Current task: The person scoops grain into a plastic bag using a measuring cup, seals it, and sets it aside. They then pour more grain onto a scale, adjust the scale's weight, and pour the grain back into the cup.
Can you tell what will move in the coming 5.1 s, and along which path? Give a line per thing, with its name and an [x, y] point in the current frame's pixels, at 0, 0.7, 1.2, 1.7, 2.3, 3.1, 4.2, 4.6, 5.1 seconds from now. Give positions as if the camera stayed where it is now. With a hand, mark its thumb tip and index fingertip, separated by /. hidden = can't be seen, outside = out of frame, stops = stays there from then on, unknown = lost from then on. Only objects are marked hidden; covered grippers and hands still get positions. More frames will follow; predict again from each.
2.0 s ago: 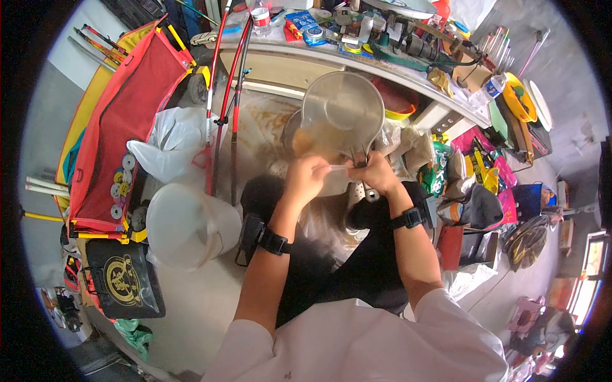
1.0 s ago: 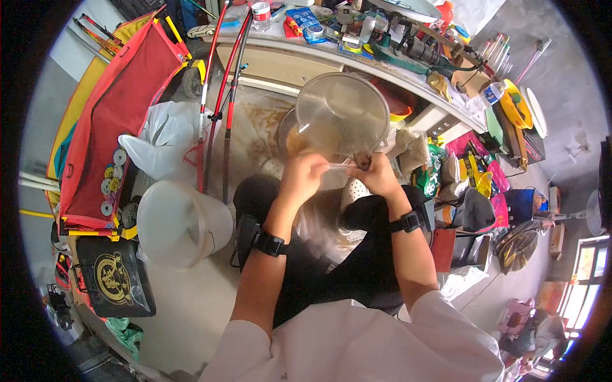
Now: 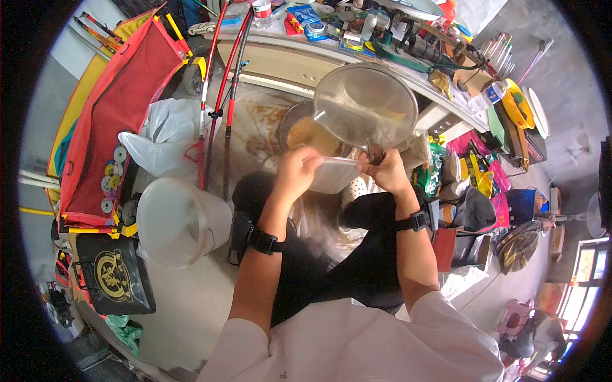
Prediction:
clear plastic measuring scoop with handle: [365, 108] [381, 102] [348, 111] [341, 120] [345, 111] [363, 105] [383, 102] [408, 97] [374, 58]
clear zip bag of grain pellets: [334, 174] [334, 173] [334, 178] [335, 181] [337, 178] [338, 174] [339, 174] [345, 158] [331, 110]
left hand: [320, 160]/[317, 159] [320, 162]/[318, 160] [326, 166]/[323, 165] [330, 166]/[328, 164] [332, 168]/[331, 165] [322, 164]/[321, 163] [325, 154]/[324, 153] [319, 144]/[316, 142] [336, 101]/[333, 111]
right hand: [360, 164]/[364, 156] [362, 163]/[367, 156] [347, 169]/[354, 162] [342, 171]/[349, 163] [345, 169]/[350, 161] [352, 160]/[363, 159] [353, 160]/[366, 159] [365, 149]/[376, 148] [337, 106]/[344, 105]

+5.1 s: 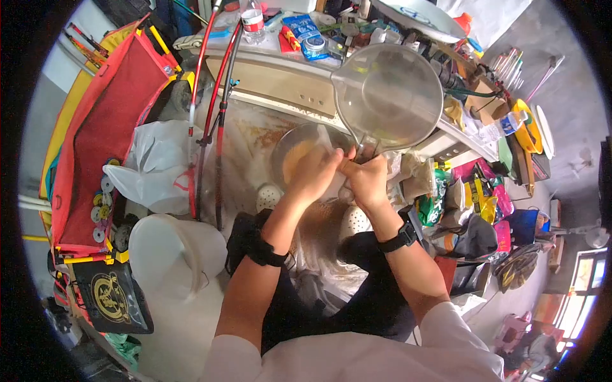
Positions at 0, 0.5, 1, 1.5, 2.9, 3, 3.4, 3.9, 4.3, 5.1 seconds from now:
clear plastic measuring scoop with handle: [387, 97] [367, 86] [369, 88] [372, 91] [411, 82] [414, 77] [385, 81] [414, 51] [373, 89] hidden
clear zip bag of grain pellets: [331, 162] [332, 151] [331, 150] [333, 154] [349, 149] [355, 146] [364, 196] [376, 178] [365, 173] [376, 180]
left hand: [337, 151]/[334, 159] [330, 140]/[332, 146] [333, 139]/[331, 147] [329, 145]/[330, 151] [318, 146]/[325, 137] [320, 152]/[328, 132] [376, 196]/[379, 184] [378, 198]/[385, 172] [359, 213]/[366, 190] [379, 217]/[385, 200]
right hand: [339, 160]/[347, 159] [337, 144]/[342, 146] [334, 146]/[342, 143] [335, 148]/[348, 142] [366, 136]/[381, 133] [373, 141]/[389, 137] [390, 180]/[396, 160] [390, 134]/[401, 130] [386, 141]/[384, 139] unknown

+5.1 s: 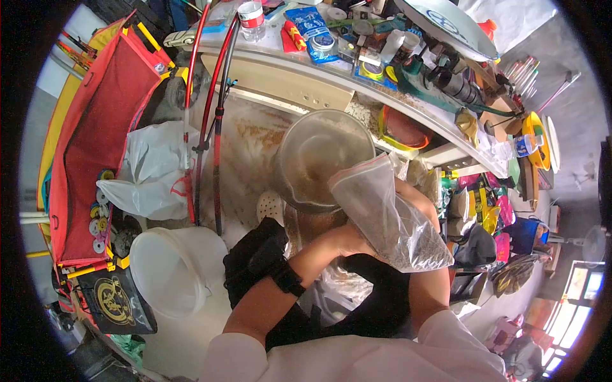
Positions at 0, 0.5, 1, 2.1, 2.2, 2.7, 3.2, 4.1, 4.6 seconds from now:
clear plastic measuring scoop with handle: hidden hidden hidden hidden hidden hidden hidden [373, 126] [383, 110]
clear zip bag of grain pellets: [387, 218] [390, 217] [391, 216] [391, 210] [390, 213] [393, 210] [389, 213] [374, 200] [374, 196]
left hand: [388, 260]/[395, 239] [388, 255]/[397, 230] [387, 254]/[396, 227] [384, 254]/[394, 227] [378, 254]/[389, 226] [378, 231]/[386, 211] [381, 251]/[392, 232] [369, 228]/[377, 217] [356, 213]/[366, 193]

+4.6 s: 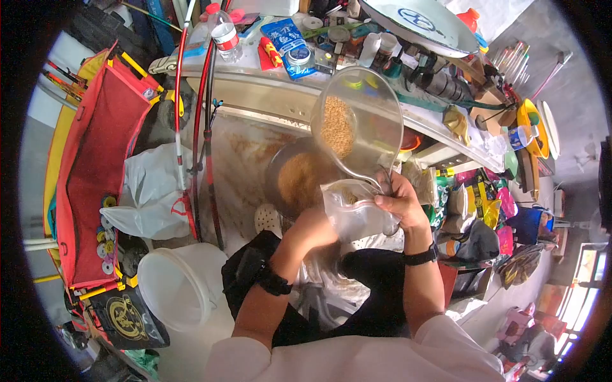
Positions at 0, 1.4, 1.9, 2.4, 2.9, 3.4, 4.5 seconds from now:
clear plastic measuring scoop with handle: [357, 124] [337, 147] [336, 143] [391, 154] [576, 82] outside outside
left hand: [341, 226]/[351, 206] [326, 213]/[330, 207] [328, 211]/[327, 205] [329, 209]/[328, 210] [333, 208]/[331, 208] [331, 211]/[328, 210] [330, 210]/[325, 210]
right hand: [373, 200]/[372, 181] [359, 206]/[365, 194] [357, 205]/[364, 193] [404, 204]/[398, 200] [557, 155]/[547, 149] [514, 48]/[514, 57] [494, 39]/[498, 42]

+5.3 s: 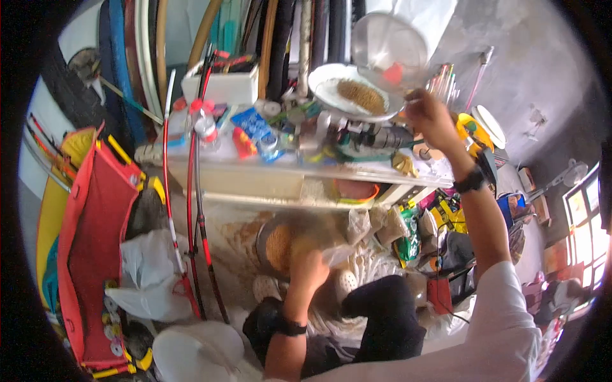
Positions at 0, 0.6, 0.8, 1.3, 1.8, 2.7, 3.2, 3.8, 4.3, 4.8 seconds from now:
clear plastic measuring scoop with handle: [389, 53] [335, 232] [318, 242] [312, 247] [316, 238] stops
clear zip bag of grain pellets: [336, 255] [324, 262] [313, 264] [292, 267] stops
metal sliding weight of the scale: [421, 125] [421, 125] [421, 125] [421, 125] [421, 125] [421, 125] [421, 125] [421, 125] [421, 125] [403, 117]
left hand: [324, 261]/[319, 261] [304, 266]/[302, 266] [297, 263]/[295, 263] [308, 279]/[306, 278] [345, 288]/[346, 282] [356, 290]/[359, 281] [360, 289]/[362, 283] [364, 291]/[366, 285] [366, 294]/[367, 291] [364, 293]/[362, 292]
right hand: [413, 112]/[413, 103] [361, 257]/[362, 253] [341, 261]/[342, 257] [329, 265]/[329, 262] [381, 200]/[389, 186] [403, 142]/[417, 127] [413, 200]/[417, 192] [459, 217]/[482, 205] [395, 166]/[406, 142] [392, 133]/[401, 111]

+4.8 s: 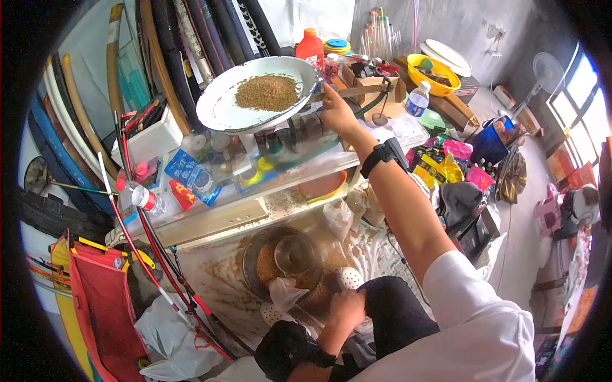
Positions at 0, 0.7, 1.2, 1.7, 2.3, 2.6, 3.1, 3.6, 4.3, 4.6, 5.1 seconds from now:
metal sliding weight of the scale: [326, 93] [353, 91] [363, 90] [363, 90] [360, 91] [351, 92] [346, 92] stops
left hand: [359, 303]/[358, 301] [359, 305]/[359, 300] [360, 304]/[359, 300] [359, 305]/[358, 301] [358, 305]/[357, 301] [357, 305]/[357, 301] [357, 306]/[357, 302] [361, 304]/[361, 301] [352, 295]/[346, 281] [355, 299]/[346, 280] [358, 294]/[348, 273]
right hand: [323, 116]/[325, 85] [348, 108]/[353, 82] [356, 125]/[349, 111] [347, 160]/[344, 134] [356, 108]/[369, 82] [347, 109]/[359, 84] [346, 118]/[361, 94] [352, 211]/[353, 189] [305, 280]/[305, 268] [312, 277]/[314, 268] [315, 274]/[314, 269]

